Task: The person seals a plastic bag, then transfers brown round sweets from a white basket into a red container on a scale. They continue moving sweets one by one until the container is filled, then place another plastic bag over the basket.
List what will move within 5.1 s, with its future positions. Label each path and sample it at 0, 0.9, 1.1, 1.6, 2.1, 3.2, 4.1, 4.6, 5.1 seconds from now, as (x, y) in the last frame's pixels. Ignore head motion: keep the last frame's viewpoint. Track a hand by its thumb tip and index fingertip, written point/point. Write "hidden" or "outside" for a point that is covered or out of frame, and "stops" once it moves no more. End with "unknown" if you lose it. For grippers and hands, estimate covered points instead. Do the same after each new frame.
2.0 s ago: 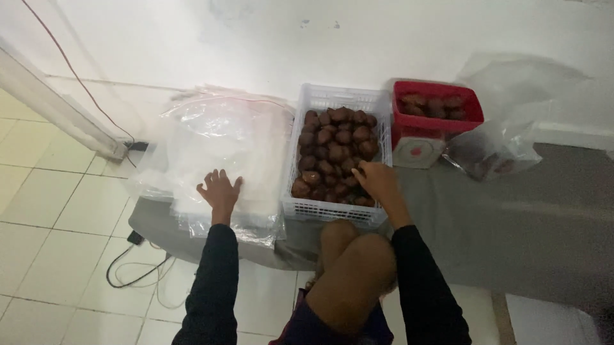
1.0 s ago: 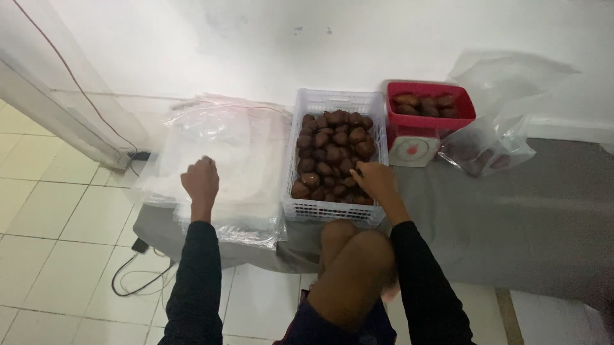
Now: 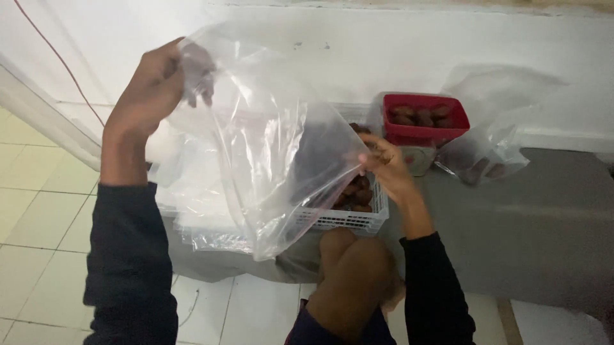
clear plastic zip bag: (273, 153) (340, 173) (336, 175) (332, 164) (332, 165) (330, 164) (334, 187) (337, 192) (336, 193)
left hand: (210, 67)/(210, 74) (330, 228)/(331, 207) (320, 217)/(320, 202) (323, 204)/(321, 192) (294, 194)/(293, 178) (282, 203)/(278, 192) (280, 195)/(288, 198) (282, 204)/(282, 215) (290, 211)/(292, 204)
right hand: (361, 158)/(354, 142) (407, 190)/(405, 197) (404, 197)/(404, 203) (343, 210)/(357, 186) (385, 191)/(389, 183) (385, 197)/(386, 195) (386, 207)/(380, 206) (384, 200)/(388, 219) (381, 215)/(380, 208)

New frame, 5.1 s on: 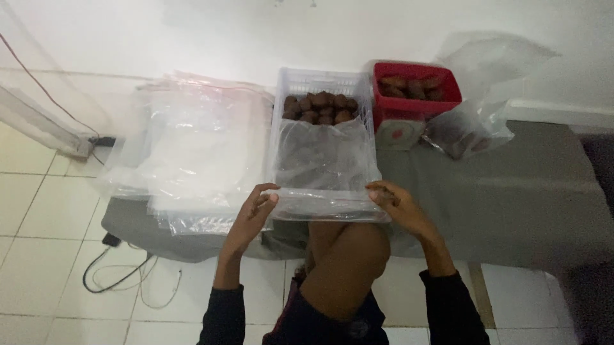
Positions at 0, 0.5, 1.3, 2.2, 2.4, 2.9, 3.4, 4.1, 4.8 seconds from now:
clear plastic zip bag: (324, 172) (323, 171) (327, 162) (331, 182) (338, 189) (334, 191) (332, 192) (331, 173) (326, 155)
left hand: (277, 195)/(277, 187) (292, 197)/(274, 170) (280, 196)/(271, 184) (280, 180)/(287, 175) (279, 179)/(290, 177) (274, 185)/(283, 195) (282, 221)/(282, 204) (292, 201)/(270, 157) (279, 189)/(272, 180)
right hand: (372, 195)/(370, 186) (371, 192)/(375, 170) (388, 188)/(392, 180) (390, 178)/(386, 175) (398, 184)/(391, 182) (404, 194)/(396, 203) (390, 218)/(389, 205) (384, 198)/(389, 159) (388, 182)/(395, 173)

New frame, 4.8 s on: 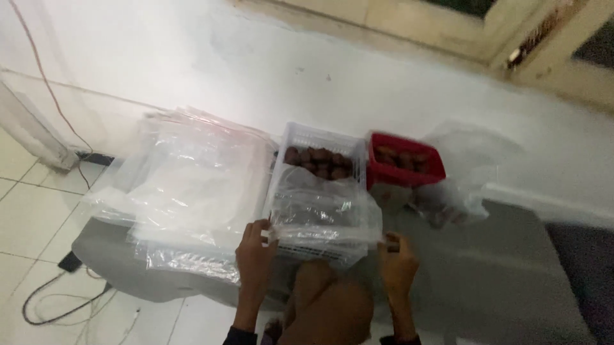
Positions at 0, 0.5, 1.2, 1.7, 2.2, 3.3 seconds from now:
clear plastic zip bag: (324, 209) (327, 206) (334, 211) (330, 234) (328, 245) (326, 245)
left hand: (274, 236)/(270, 226) (281, 233)/(279, 219) (287, 222)/(292, 215) (278, 221)/(283, 225) (272, 233)/(272, 245) (272, 267)/(279, 244)
right hand: (380, 242)/(386, 235) (379, 241)/(382, 232) (384, 231)/(381, 223) (385, 241)/(377, 237) (389, 253)/(382, 261) (379, 277)/(378, 243)

